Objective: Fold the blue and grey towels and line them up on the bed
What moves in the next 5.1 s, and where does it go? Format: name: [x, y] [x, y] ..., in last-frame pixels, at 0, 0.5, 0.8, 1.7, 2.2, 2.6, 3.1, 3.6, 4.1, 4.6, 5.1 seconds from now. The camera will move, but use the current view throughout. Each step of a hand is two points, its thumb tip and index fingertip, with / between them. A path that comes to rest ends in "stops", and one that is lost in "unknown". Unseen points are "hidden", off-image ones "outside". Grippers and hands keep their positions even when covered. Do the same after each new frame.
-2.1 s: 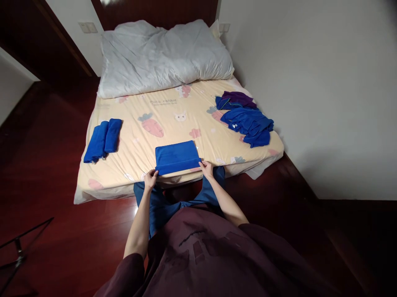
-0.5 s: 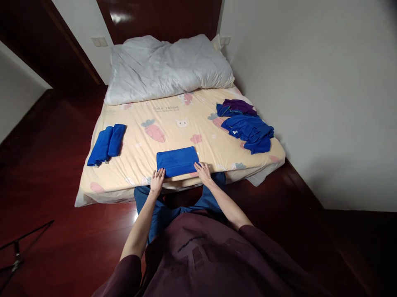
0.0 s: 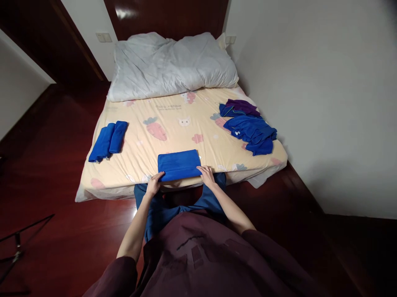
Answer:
left hand: [158, 183]/[165, 172] [159, 175]/[159, 170] [158, 175]/[159, 170] [158, 175]/[156, 173] [160, 176]/[164, 171] [164, 180]/[166, 168] [159, 182]/[164, 176] [159, 173]/[156, 170] [159, 172]/[158, 166] [169, 172]/[166, 164] [171, 177]/[170, 179]
right hand: [203, 174]/[195, 167] [201, 167]/[201, 167] [200, 167]/[201, 167] [198, 165]/[201, 167] [199, 167]/[196, 165] [200, 170]/[193, 163] [203, 172]/[198, 169] [200, 165]/[200, 163] [197, 163]/[197, 159] [191, 168]/[189, 162] [196, 168]/[192, 161]

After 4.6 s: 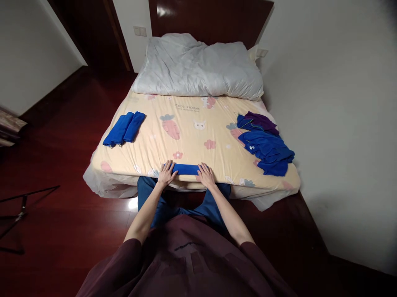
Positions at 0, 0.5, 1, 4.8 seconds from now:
blue towel: [186, 170] [186, 170] [186, 170] [138, 126]
left hand: [176, 172]/[175, 162] [177, 177]/[176, 178] [175, 166]/[173, 170] [171, 188]/[179, 180]
right hand: [198, 172]/[197, 165] [203, 173]/[200, 166] [202, 175]/[199, 168] [256, 153]/[258, 149]

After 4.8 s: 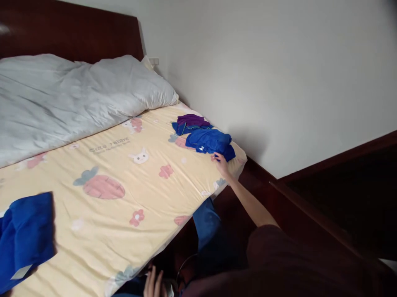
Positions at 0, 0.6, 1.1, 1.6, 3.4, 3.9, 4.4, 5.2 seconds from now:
blue towel: [211, 140] [207, 141] [215, 136] [214, 170] outside outside outside [159, 236]
right hand: [212, 159]/[211, 154] [217, 142]/[215, 137] [234, 115]/[229, 111] [255, 159]/[250, 165] outside outside [221, 192]/[216, 187] [244, 172]/[239, 167]

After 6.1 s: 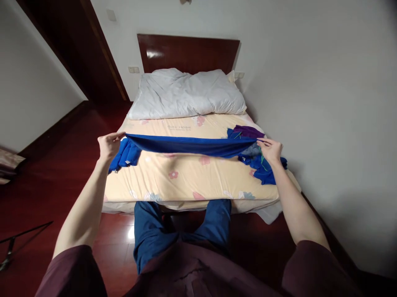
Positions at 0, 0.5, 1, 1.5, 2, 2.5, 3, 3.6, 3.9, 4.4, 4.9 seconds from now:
blue towel: [189, 146] [186, 164] [187, 173] stops
left hand: [121, 136]/[121, 134] [137, 177]/[140, 176] [136, 192]/[140, 188] [138, 195]/[141, 191] [179, 175]/[178, 167] [177, 178]/[176, 170] [154, 179]/[149, 171] [178, 166]/[176, 158] [187, 166]/[188, 159] [168, 160]/[164, 154] [158, 158]/[154, 153]
right hand: [256, 141]/[256, 140] [237, 179]/[234, 178] [238, 188]/[236, 187] [237, 190]/[236, 188] [184, 175]/[184, 167] [186, 176]/[187, 169] [226, 175]/[231, 170] [197, 163]/[198, 156] [186, 165]/[187, 158] [213, 162]/[212, 155] [221, 158]/[223, 153]

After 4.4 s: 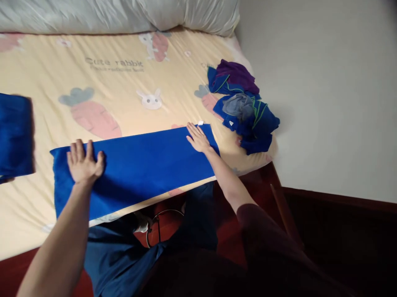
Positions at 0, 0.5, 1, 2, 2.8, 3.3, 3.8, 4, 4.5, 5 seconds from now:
blue towel: [141, 172] [141, 172] [141, 172] [141, 172] [141, 172] [141, 172] [141, 172] [141, 172] [151, 170] [146, 171]
left hand: [102, 154]/[90, 141] [79, 153]/[62, 142] [74, 222]/[60, 206] [167, 250]/[169, 246] [162, 202]/[164, 194] [162, 198]/[163, 190] [162, 196]/[164, 192] [161, 196]/[164, 191] [160, 199]/[165, 194] [153, 214]/[154, 211]
right hand: [187, 137]/[185, 125] [199, 128]/[200, 118] [215, 164]/[217, 152] [196, 228]/[191, 226] [195, 221]/[192, 220] [193, 213]/[189, 204] [150, 142]/[147, 138] [145, 139]/[146, 138] [144, 130]/[141, 128] [140, 122]/[143, 120]

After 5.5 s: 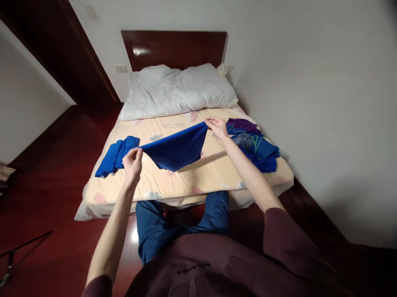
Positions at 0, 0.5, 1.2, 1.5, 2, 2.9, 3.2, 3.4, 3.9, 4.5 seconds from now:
blue towel: [176, 148] [179, 145] [189, 169] [191, 194] [180, 146] [182, 171] [181, 173] stops
left hand: [143, 149]/[143, 152] [138, 120]/[138, 124] [146, 161]/[145, 163] [151, 167]/[147, 170] [150, 129]/[149, 132] [164, 190]/[163, 191] [163, 196]/[162, 196] [164, 196]/[163, 197] [164, 186]/[163, 192] [164, 155]/[163, 158]
right hand: [203, 120]/[205, 121] [215, 122]/[218, 118] [232, 163]/[234, 157] [232, 167]/[233, 161] [212, 134]/[215, 131] [205, 182]/[207, 184] [207, 187]/[209, 188] [205, 188]/[208, 187] [202, 180]/[205, 179] [193, 153]/[194, 153]

